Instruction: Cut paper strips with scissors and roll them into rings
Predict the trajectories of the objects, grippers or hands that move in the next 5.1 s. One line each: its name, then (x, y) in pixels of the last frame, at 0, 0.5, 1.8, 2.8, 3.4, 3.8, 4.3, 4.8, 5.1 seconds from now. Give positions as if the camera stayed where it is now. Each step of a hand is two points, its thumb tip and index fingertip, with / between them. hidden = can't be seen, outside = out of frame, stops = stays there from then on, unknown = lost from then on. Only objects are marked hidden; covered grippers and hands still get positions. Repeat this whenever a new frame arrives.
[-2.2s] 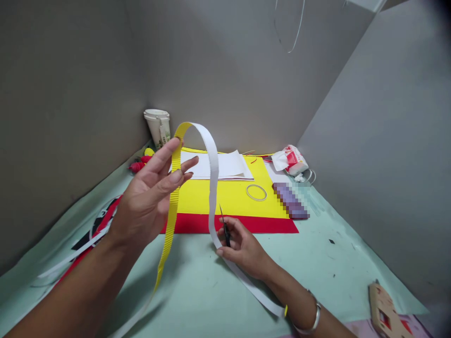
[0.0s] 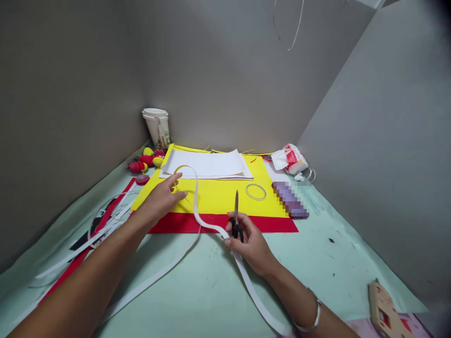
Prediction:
long yellow and white paper strip: (196, 178) (210, 176) (209, 182) (210, 177) (205, 179) (203, 178) (208, 180) (204, 180) (204, 179)
black-handled scissors: (236, 221) (249, 212) (258, 209) (250, 218) (219, 265) (231, 235) (231, 225) (231, 231) (228, 235)
left hand: (187, 191)/(182, 173) (190, 195)/(189, 178) (140, 223)/(137, 226) (212, 194)/(207, 193) (209, 205)/(209, 208) (210, 208)/(213, 206) (216, 212)/(215, 211) stops
right hand: (227, 241)/(228, 217) (236, 228)/(242, 209) (243, 221)/(251, 206) (234, 231)/(242, 212) (217, 278)/(207, 254) (224, 246)/(224, 229) (229, 230)/(230, 218) (227, 239)/(228, 230) (226, 244)/(226, 233)

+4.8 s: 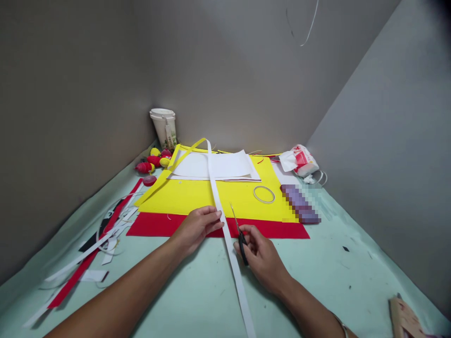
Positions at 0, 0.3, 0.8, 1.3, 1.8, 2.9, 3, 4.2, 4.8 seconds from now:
right hand: (237, 244)/(237, 235) (235, 250)/(235, 238) (233, 253)/(233, 240) (235, 254)/(234, 241) stops

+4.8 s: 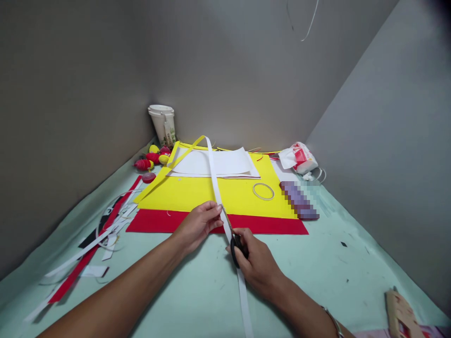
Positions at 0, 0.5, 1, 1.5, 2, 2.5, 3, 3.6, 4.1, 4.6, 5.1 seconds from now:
long yellow and white paper strip: (214, 178) (216, 180) (213, 181) (214, 182) (212, 180) (214, 180) (214, 180) (207, 179) (209, 179) (201, 178) (209, 177)
black-handled scissors: (234, 238) (235, 237) (238, 232) (238, 234) (233, 242) (233, 238) (234, 236) (245, 218) (236, 230) (246, 215) (267, 180)
left hand: (224, 209)/(222, 212) (225, 210)/(221, 213) (225, 213)/(226, 203) (223, 207)/(222, 209) (220, 207)/(217, 207) (224, 210)/(222, 210) (224, 212)/(223, 210) (221, 209)/(217, 199) (225, 210)/(219, 204) (216, 200)/(211, 201) (211, 203)/(216, 200)
right hand: (236, 250)/(231, 236) (236, 247)/(232, 235) (235, 242)/(237, 233) (235, 243)/(236, 231) (231, 250)/(230, 242) (231, 248)/(230, 239) (233, 245)/(231, 236) (249, 233)/(245, 217) (243, 238)/(238, 219) (247, 231)/(249, 214) (268, 182)/(272, 178)

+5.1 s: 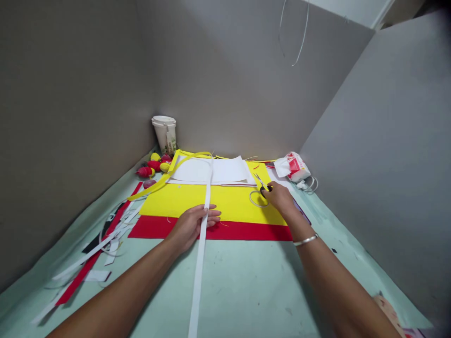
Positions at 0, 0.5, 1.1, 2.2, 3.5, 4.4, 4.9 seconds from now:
long yellow and white paper strip: (209, 185) (209, 185) (223, 181) (198, 192) (208, 190) (210, 190) (214, 189)
left hand: (211, 209)/(215, 207) (213, 214)/(216, 207) (220, 221)/(223, 219) (205, 200)/(210, 199) (213, 209)/(216, 204) (216, 217)/(218, 206) (219, 220)/(220, 208)
right hand: (264, 190)/(268, 186) (260, 187)/(263, 184) (224, 171)/(226, 177) (205, 254)/(208, 243) (222, 277)/(220, 271) (221, 272)/(221, 270) (222, 269)/(223, 267)

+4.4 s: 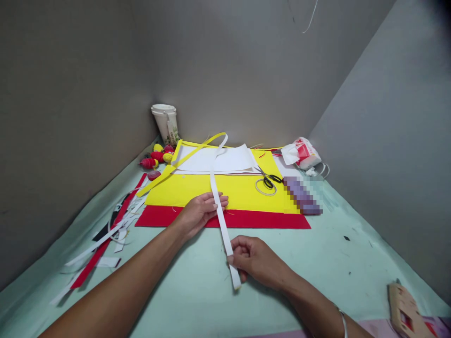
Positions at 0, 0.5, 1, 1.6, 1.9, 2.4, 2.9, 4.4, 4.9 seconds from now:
long yellow and white paper strip: (213, 178) (217, 178) (228, 177) (229, 179) (229, 179) (229, 179) (234, 177) (220, 177) (220, 177)
left hand: (220, 206)/(222, 195) (223, 209)/(225, 197) (232, 216)/(234, 214) (226, 206)/(228, 202) (226, 205)/(227, 202) (225, 204)/(225, 200) (232, 215)/(231, 212) (225, 207)/(229, 204) (220, 200)/(225, 199)
right hand: (227, 260)/(227, 257) (228, 256)/(229, 255) (229, 252)/(229, 248) (230, 260)/(228, 251) (233, 265)/(227, 254) (234, 267)/(227, 257) (228, 252)/(227, 255) (233, 284)/(241, 283) (236, 285)/(242, 284)

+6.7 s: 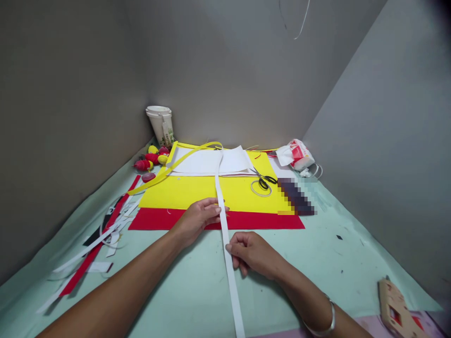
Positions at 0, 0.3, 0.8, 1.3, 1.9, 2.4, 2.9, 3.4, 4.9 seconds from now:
black-handled scissors: (261, 178) (261, 178) (261, 178) (261, 178) (261, 178) (261, 178) (261, 178) (261, 178) (240, 222)
smartphone in red case: (295, 196) (295, 196) (295, 196) (295, 196) (294, 195) (293, 195) (293, 195) (298, 186) (302, 190)
right hand: (225, 247)/(232, 255) (226, 246)/(232, 254) (226, 240)/(230, 250) (228, 238)/(232, 247) (292, 190)/(309, 183) (283, 192)/(303, 183) (284, 191)/(306, 181) (287, 182)/(303, 177) (238, 226)/(236, 215)

